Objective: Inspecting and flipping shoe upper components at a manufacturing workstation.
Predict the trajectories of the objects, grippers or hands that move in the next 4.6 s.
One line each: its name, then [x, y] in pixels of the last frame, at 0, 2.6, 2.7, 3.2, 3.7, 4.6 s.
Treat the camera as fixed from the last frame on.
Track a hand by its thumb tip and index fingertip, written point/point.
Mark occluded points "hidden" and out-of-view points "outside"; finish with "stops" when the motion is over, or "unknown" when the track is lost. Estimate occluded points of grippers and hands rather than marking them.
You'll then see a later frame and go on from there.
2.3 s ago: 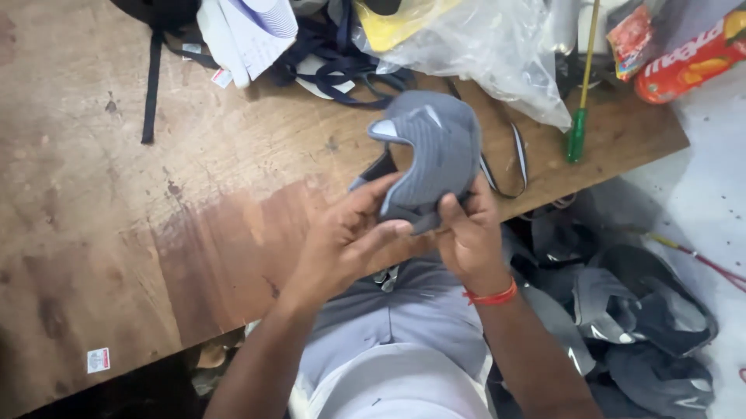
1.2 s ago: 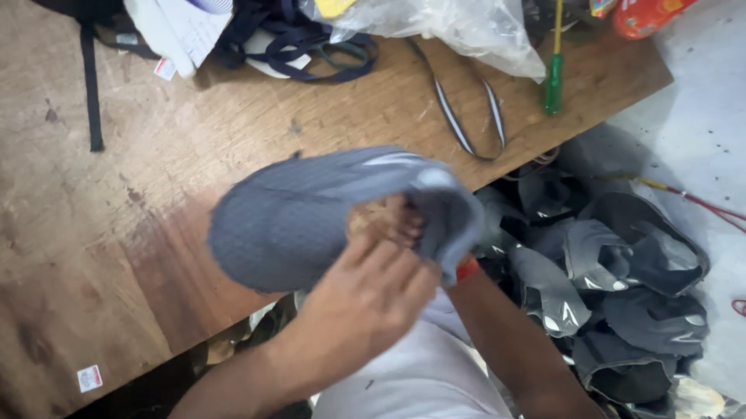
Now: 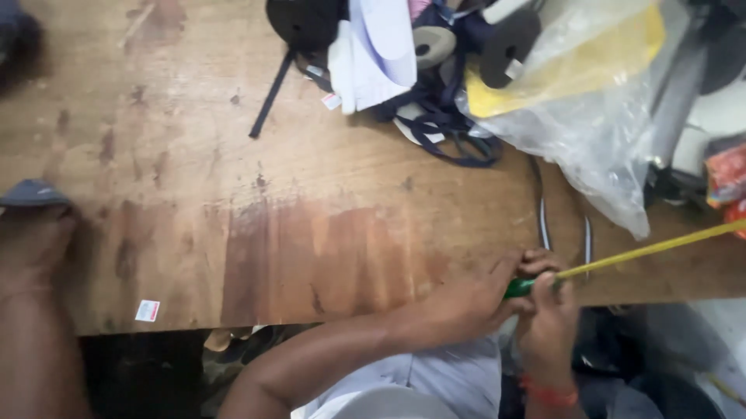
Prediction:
long screwdriver with green handle and yellow shaft: [618, 257] [397, 193] [359, 163] [677, 273] outside [712, 287]
grey knit shoe upper: [33, 196] [33, 196] [33, 196] [33, 196] [33, 196] [456, 282]
left hand: [519, 306]/[514, 259] [338, 201]/[379, 171] [379, 273]/[420, 243] outside/[582, 369] [419, 354]/[425, 342] [447, 349]/[466, 336]
right hand: [560, 265]/[546, 262] [531, 377]/[528, 365] [523, 385]/[519, 371] [643, 327]/[634, 300] [667, 260]/[717, 237] [594, 387]/[565, 348]

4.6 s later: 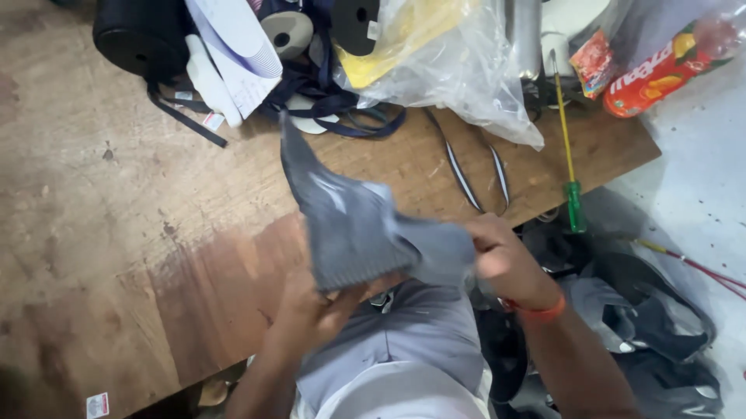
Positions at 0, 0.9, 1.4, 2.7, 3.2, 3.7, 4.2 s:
grey knit shoe upper: [361, 227] [312, 177] [372, 180] [360, 177] [378, 152] [378, 155] [383, 181]
left hand: [358, 284]/[367, 267] [334, 221]/[350, 171] [369, 221]/[373, 195] [389, 237]/[379, 209] [377, 215]/[369, 189] [384, 229]/[378, 212] [386, 204]/[385, 175]
right hand: [461, 259]/[443, 240] [385, 255]/[374, 232] [383, 216]/[370, 197] [358, 194]/[355, 184] [368, 170]/[369, 161] [379, 195]/[381, 191] [384, 199]/[371, 176]

